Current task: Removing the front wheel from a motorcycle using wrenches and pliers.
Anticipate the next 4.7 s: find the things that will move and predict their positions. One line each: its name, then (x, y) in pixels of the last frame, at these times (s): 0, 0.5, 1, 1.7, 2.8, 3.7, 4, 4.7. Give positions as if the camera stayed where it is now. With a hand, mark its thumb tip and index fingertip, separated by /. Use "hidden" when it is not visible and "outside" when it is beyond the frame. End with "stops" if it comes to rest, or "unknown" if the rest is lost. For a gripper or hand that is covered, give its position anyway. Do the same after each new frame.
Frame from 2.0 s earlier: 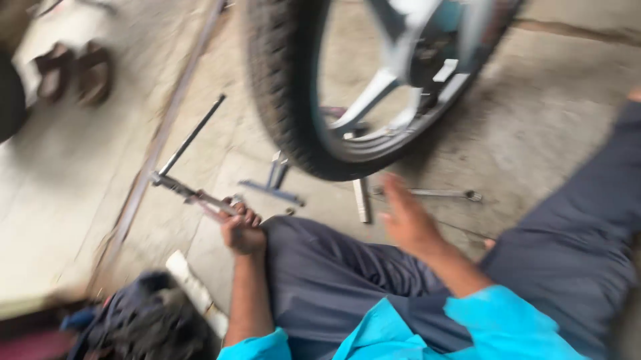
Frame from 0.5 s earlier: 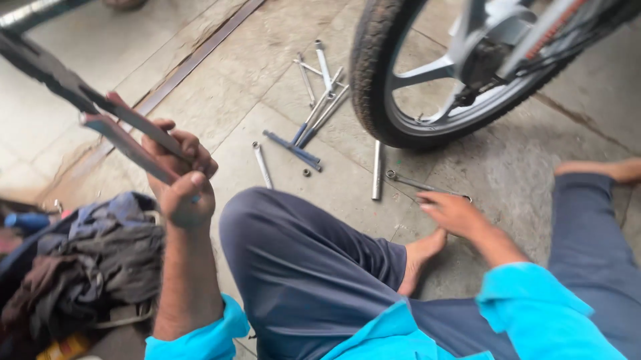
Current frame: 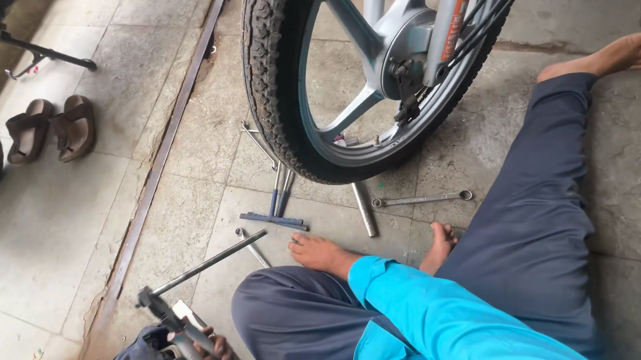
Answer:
metal pliers with worn reddish handles: (180, 328) (142, 355) (139, 328) stops
long steel axle bolt: (205, 265) (164, 283) (156, 279) stops
motorcycle front wheel with silver spokes: (386, 50) (386, 50) (386, 50) (313, 62) (362, 53) (286, 43) (284, 45) (214, 101)
left hand: (203, 330)/(215, 309) outside/(186, 344) (172, 358)/outside (287, 189)/(202, 158) (345, 221)/(299, 162) (301, 11)/(307, 4) (274, 38)/(284, 36) (137, 333)/(134, 329)
right hand: (301, 258)/(295, 251) (327, 260)/(322, 251) (318, 252)/(319, 245) (389, 0)/outside outside outside outside (422, 187)/(419, 187)

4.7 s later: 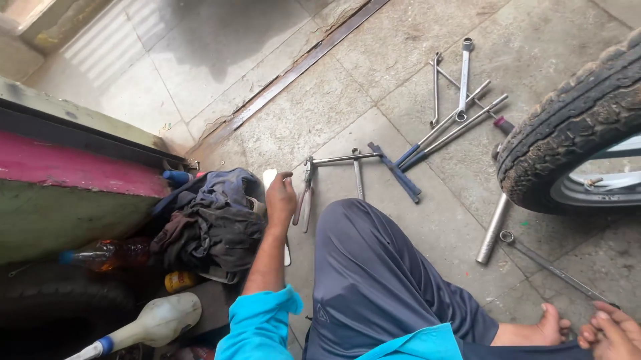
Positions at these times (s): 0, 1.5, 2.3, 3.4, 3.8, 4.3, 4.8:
long steel axle bolt: (344, 159) (324, 139) (499, 249) (505, 246) (508, 256) (514, 259) (521, 264)
small steel axle nut: hidden hidden hidden (565, 285) (572, 286) (582, 286) (593, 287)
short steel spacer sleeve: hidden (558, 311) (532, 273) (571, 269) (572, 262) (482, 253) (477, 251)
left hand: (289, 178)/(289, 174) (377, 170)/(377, 161) (463, 256)/(463, 249) (470, 256)/(465, 261) (472, 258)/(460, 261) (474, 260)/(462, 256) (471, 257)/(465, 253)
right hand: (609, 312)/(602, 307) (552, 312)/(551, 298) (531, 281)/(521, 255) (582, 268)/(572, 271) (590, 268)/(588, 265) (501, 265)/(509, 249) (584, 292)/(587, 266)

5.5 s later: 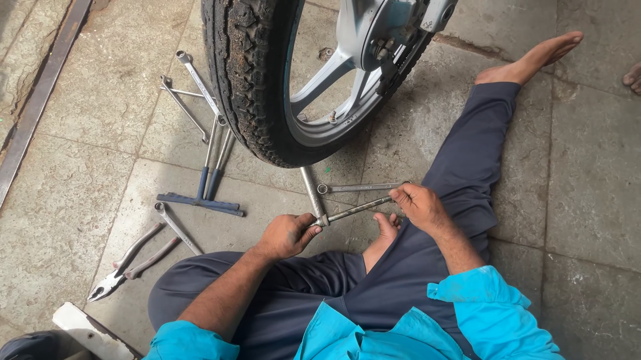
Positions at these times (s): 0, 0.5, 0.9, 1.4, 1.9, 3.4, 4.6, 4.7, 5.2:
long steel axle bolt: (356, 210) (356, 212) (352, 208) (353, 202) (351, 203) (344, 204) (258, 173) (491, 183) (491, 183)
round silver drum brake plate with cables: (391, 30) (391, 30) (391, 30) (391, 30) (391, 30) (391, 30) (389, 44) (386, 53) (384, 50)
small steel axle nut: (395, 197) (393, 200) (389, 195) (386, 188) (387, 192) hidden hidden hidden hidden
short steel spacer sleeve: (324, 221) (324, 222) (317, 222) (318, 216) (318, 217) (312, 216) hidden hidden (466, 193)
left hand: (320, 230)/(312, 226) (319, 230)/(311, 227) (310, 225)/(307, 238) (315, 224)/(308, 224) (313, 222)/(313, 233) (307, 225)/(303, 220) (200, 195)/(179, 186) (191, 177)/(151, 157) outside
right hand: (392, 192)/(396, 198) (395, 201)/(389, 194) (390, 199)/(387, 196) (383, 199)/(392, 212) (389, 198)/(384, 187) (377, 187)/(375, 187) (374, 94)/(420, 55) (360, 89)/(424, 53) (372, 92)/(399, 64)

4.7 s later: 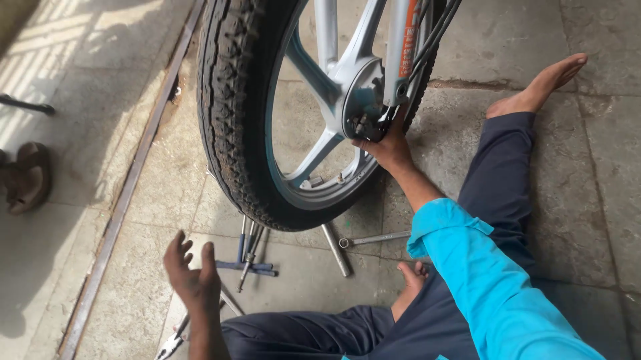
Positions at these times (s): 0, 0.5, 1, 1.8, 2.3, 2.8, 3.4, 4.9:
left hand: (210, 245)/(181, 233) (274, 84)/(210, 4) (277, 83)/(214, 8) (282, 90)/(211, 15) (265, 95)/(201, 24) (264, 97)/(200, 29) (261, 98)/(202, 27) (261, 95)/(194, 23)
right hand: (352, 137)/(405, 92) (365, 137)/(387, 106) (366, 138)/(386, 108) (364, 138)/(385, 112) (363, 138)/(388, 108) (360, 140)/(385, 110) (364, 140)/(387, 118) (362, 131)/(407, 99)

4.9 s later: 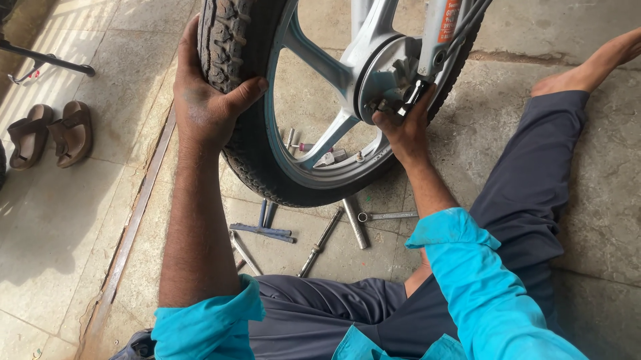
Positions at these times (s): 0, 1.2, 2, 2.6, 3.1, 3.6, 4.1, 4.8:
left hand: (271, 88)/(207, 16) (271, 92)/(214, 19) (261, 90)/(204, 24) (268, 88)/(212, 26) (263, 85)/(202, 22) (269, 87)/(203, 24) (265, 85)/(202, 19) (264, 91)/(196, 24)
right hand: (382, 120)/(436, 83) (370, 113)/(437, 81) (364, 116)/(430, 82) (366, 116)/(425, 79) (364, 110)/(432, 73) (363, 112)/(431, 78) (360, 111)/(429, 73) (362, 117)/(426, 73)

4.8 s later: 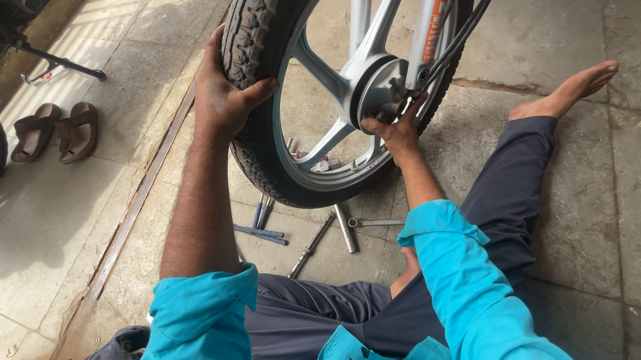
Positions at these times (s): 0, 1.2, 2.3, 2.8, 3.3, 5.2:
motorcycle front wheel with silver spokes: (349, 88) (343, 89) (343, 99) hidden hidden (354, 171)
round silver drum brake plate with cables: (386, 95) (395, 113) outside outside outside outside
left hand: (279, 90)/(226, 27) (269, 95)/(221, 32) (262, 121)/(210, 71) unknown
right hand: (364, 125)/(422, 92) (389, 148)/(438, 94) outside outside (471, 14)/outside (314, 229)/(305, 223)

